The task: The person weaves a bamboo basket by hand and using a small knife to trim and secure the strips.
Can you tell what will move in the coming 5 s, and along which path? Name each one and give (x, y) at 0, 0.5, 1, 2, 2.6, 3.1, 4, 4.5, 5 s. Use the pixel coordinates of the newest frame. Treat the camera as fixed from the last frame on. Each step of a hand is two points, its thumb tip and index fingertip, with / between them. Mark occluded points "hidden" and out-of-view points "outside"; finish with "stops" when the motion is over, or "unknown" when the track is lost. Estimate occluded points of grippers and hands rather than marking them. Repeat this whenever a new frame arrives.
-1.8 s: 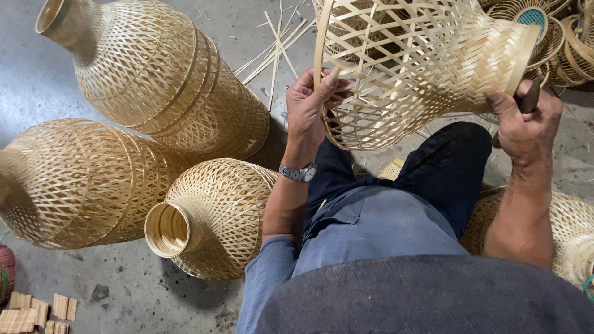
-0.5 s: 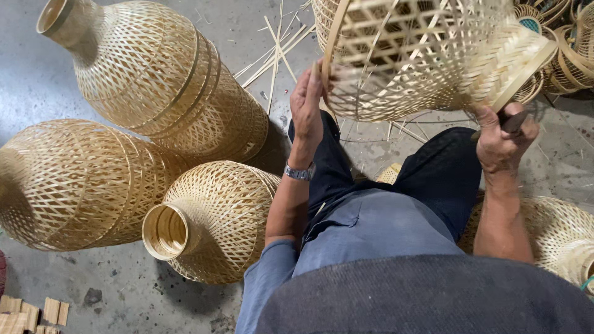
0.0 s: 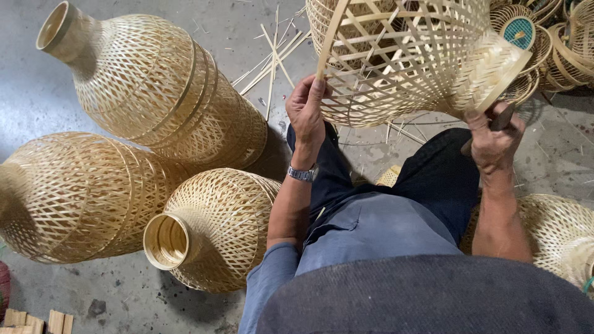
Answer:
flared open-weave bamboo basket: (418, 58) (418, 51) (419, 48) (407, 64) (410, 63) (411, 65) (404, 63) (402, 55) (402, 57)
knife with wooden handle: (492, 125) (489, 117) (490, 111) (515, 88) (527, 84) (527, 84) (513, 86) (519, 82) (508, 89)
left hand: (317, 83)/(324, 75) (305, 67)/(316, 52) (320, 76)/(326, 67) (321, 76)/(363, 75) (314, 77)/(347, 74) (316, 84)/(347, 76) (318, 78)/(344, 68) (306, 101)/(339, 91) (310, 78)/(343, 68)
right hand: (470, 110)/(474, 114) (462, 103)/(476, 118) (476, 92)/(471, 95) (489, 72)/(485, 67) (492, 75)/(487, 69) (493, 77)/(490, 73) (485, 81)/(502, 105) (482, 75)/(494, 99) (475, 89)/(494, 102)

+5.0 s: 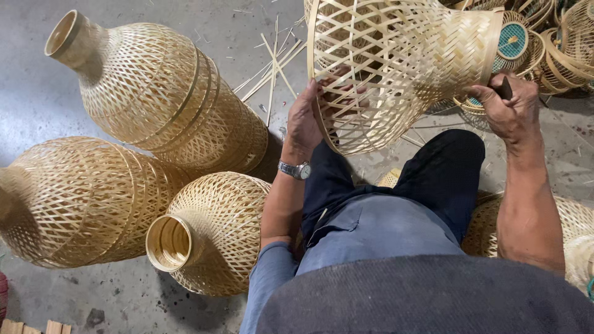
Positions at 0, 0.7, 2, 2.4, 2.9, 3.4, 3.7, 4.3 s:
flared open-weave bamboo basket: (399, 61) (397, 60) (407, 56) (411, 49) (409, 50) (403, 50) (403, 50) (412, 51)
knife with wooden handle: (504, 91) (502, 87) (477, 123) (487, 110) (479, 118) (456, 131) (479, 118) (482, 120)
left hand: (310, 82)/(342, 72) (310, 85)/(337, 82) (330, 71)/(314, 61) (323, 75)/(314, 64) (337, 70)/(318, 58) (300, 65)/(309, 66) (302, 81)/(307, 79) (303, 62)/(317, 54)
right hand: (472, 91)/(491, 104) (470, 89)/(479, 103) (451, 112)/(466, 121) (461, 101)/(467, 104) (451, 108)/(466, 125) (439, 120)/(447, 120) (454, 107)/(459, 115) (453, 107)/(474, 129)

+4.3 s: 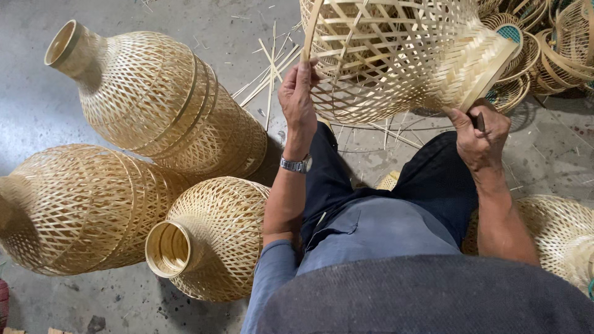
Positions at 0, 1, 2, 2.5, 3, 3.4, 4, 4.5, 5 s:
flared open-weave bamboo basket: (408, 56) (397, 65) (403, 46) (455, 51) (463, 56) (467, 63) (437, 36) (428, 43) (413, 70)
knife with wooden handle: (479, 123) (476, 109) (426, 135) hidden hidden hidden hidden hidden hidden
left hand: (301, 67)/(315, 59) (295, 78)/(314, 72) (360, 113)/(360, 106) (437, 160)/(444, 141) (443, 175)/(454, 157) (409, 166)/(392, 154) (376, 147)/(326, 114) (351, 140)/(306, 111) (322, 103)/(320, 80)
right hand: (450, 110)/(471, 132) (454, 99)/(458, 109) (438, 87)/(437, 88) (459, 88)/(431, 80) (456, 87)/(423, 82) (470, 196)/(447, 184) (484, 192)/(468, 182) (503, 157)/(489, 155) (501, 73)/(489, 82)

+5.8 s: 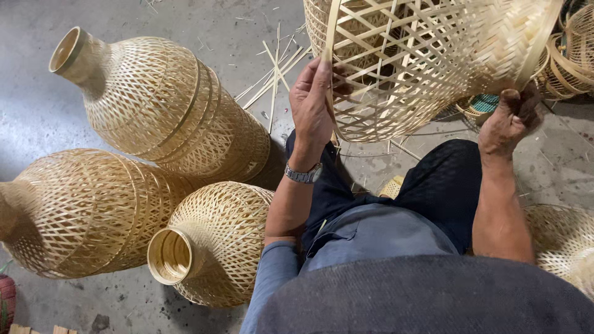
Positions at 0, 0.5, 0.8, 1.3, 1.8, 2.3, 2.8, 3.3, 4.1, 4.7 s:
flared open-weave bamboo basket: (432, 60) (423, 64) (394, 57) (362, 55) (343, 44) (296, 37) (300, 42) (297, 41) (302, 41) (301, 47)
knife with wooden handle: hidden hidden (444, 170) (416, 190) (395, 190) (381, 174) (388, 160) (418, 100) (403, 77) (399, 96)
long thin bamboo strip: hidden hidden hidden hidden hidden (400, 73) (400, 73) (400, 73) (406, 46) (408, 50)
left hand: (322, 69)/(334, 57) (327, 64)/(327, 53) (324, 62)/(321, 50) (300, 58)/(295, 46) (283, 60)/(277, 50) (270, 75)/(262, 67) (264, 77)/(260, 71) (268, 75)/(264, 69) (272, 70)/(268, 66) (273, 77)/(270, 73)
right hand: (512, 91)/(509, 90) (483, 105)/(489, 96) (448, 141)/(447, 143) (415, 175)/(411, 175) (385, 180)/(380, 183) (371, 171)/(376, 171) (375, 157)/(391, 152) (410, 97)/(407, 105) (410, 48)/(416, 47) (399, 75)/(401, 77)

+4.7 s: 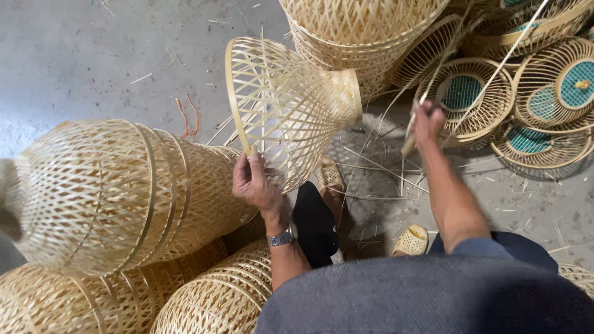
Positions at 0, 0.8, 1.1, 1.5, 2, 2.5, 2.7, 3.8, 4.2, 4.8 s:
flared open-weave bamboo basket: (288, 107) (296, 184) (298, 225) (266, 263) outside outside outside outside outside outside
knife with wooden handle: (415, 130) (388, 215) (365, 240) outside outside outside stops
long thin bamboo strip: (432, 79) (332, 215) (246, 224) (239, 286) outside outside outside outside outside outside
left hand: (253, 156)/(248, 148) (303, 224)/(305, 208) (299, 253)/(298, 243) (272, 272)/(272, 260) outside outside/(350, 321) outside outside outside outside/(291, 322)
right hand: (416, 104)/(418, 106) (369, 228)/(367, 217) (363, 255)/(361, 248) outside outside outside outside unknown

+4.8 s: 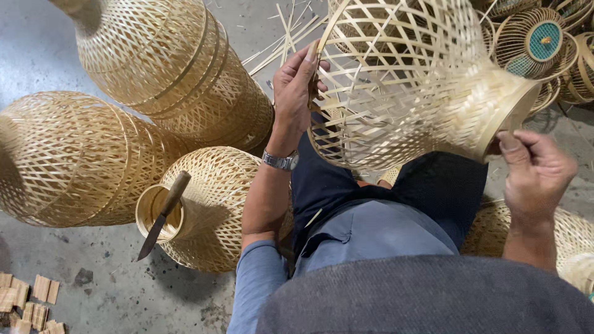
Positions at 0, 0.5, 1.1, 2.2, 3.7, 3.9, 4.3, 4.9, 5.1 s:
flared open-weave bamboo basket: (418, 88) (410, 119) (415, 123) (416, 124) (421, 124) stops
long thin bamboo strip: (510, 125) (485, 175) (464, 169) (396, 141) (398, 147) (396, 145) stops
left hand: (311, 57)/(320, 42) (357, 82)/(345, 59) (373, 102)/(349, 50) (377, 109)/(352, 52) (371, 113)/(352, 53) (377, 129)/(360, 56) (378, 131)/(363, 58) (375, 129)/(361, 65) (373, 130)/(360, 66)
right hand: (506, 143)/(502, 141) (479, 184)/(478, 186) (474, 175)/(471, 177) (401, 156)/(401, 142) (404, 161)/(409, 157) (404, 159)/(407, 157) (404, 157)/(406, 155) stops

